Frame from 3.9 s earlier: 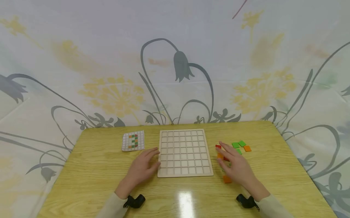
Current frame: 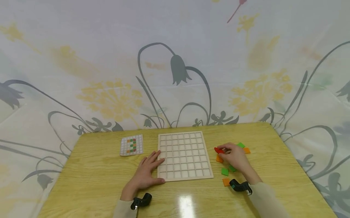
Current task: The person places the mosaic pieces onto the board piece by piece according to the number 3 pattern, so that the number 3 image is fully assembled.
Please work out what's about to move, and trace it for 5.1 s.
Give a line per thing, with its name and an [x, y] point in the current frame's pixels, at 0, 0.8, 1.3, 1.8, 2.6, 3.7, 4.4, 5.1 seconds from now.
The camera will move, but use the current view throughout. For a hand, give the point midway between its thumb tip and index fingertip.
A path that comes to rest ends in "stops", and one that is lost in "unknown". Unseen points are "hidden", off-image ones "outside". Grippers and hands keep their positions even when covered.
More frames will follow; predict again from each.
red quarter-circle mosaic piece: [220, 151] [201, 143] [191, 141] [188, 140] stops
right hand: [219, 151] [199, 143] [189, 141] [187, 141] stops

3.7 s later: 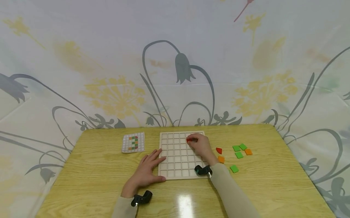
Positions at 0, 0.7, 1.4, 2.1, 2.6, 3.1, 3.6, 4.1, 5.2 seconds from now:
right hand: [188, 140] [189, 140] [188, 140] [195, 135] [208, 139] [220, 147] [231, 157] [234, 166] [232, 167]

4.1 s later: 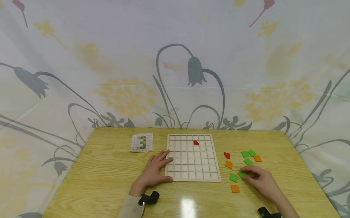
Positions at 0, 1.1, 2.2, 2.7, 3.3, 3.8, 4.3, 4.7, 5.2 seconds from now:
green square mosaic piece: [242, 175] [242, 175] [242, 173] [238, 170] [226, 161] [215, 149] [206, 146] [199, 144] [193, 142]
right hand: [242, 172] [240, 173] [240, 171] [235, 169] [224, 159] [214, 149] [205, 146] [199, 144] [193, 142]

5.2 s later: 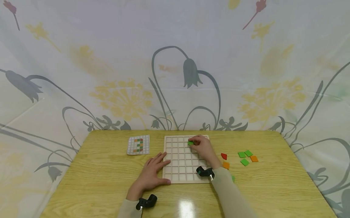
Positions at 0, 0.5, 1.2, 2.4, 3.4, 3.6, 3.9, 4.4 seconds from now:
right hand: [190, 143] [189, 143] [188, 145] [191, 142] [212, 150] [217, 154] [225, 161] [225, 164]

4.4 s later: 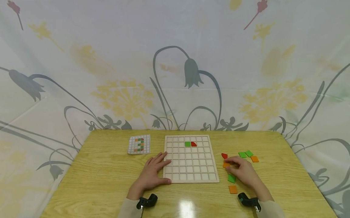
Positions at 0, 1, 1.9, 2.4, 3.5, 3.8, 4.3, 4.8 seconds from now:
orange square mosaic piece: [226, 165] [227, 165] [226, 164] [220, 159] [200, 150] [193, 146] [185, 145] [182, 145]
right hand: [225, 163] [226, 164] [225, 162] [219, 158] [199, 149] [192, 146] [184, 144] [183, 144]

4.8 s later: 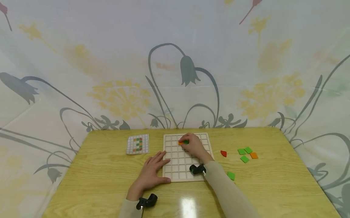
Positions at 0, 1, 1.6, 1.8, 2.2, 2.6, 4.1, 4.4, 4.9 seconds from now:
right hand: [181, 143] [180, 144] [181, 141] [182, 140] [187, 137] [194, 138] [229, 168] [230, 174] [231, 177]

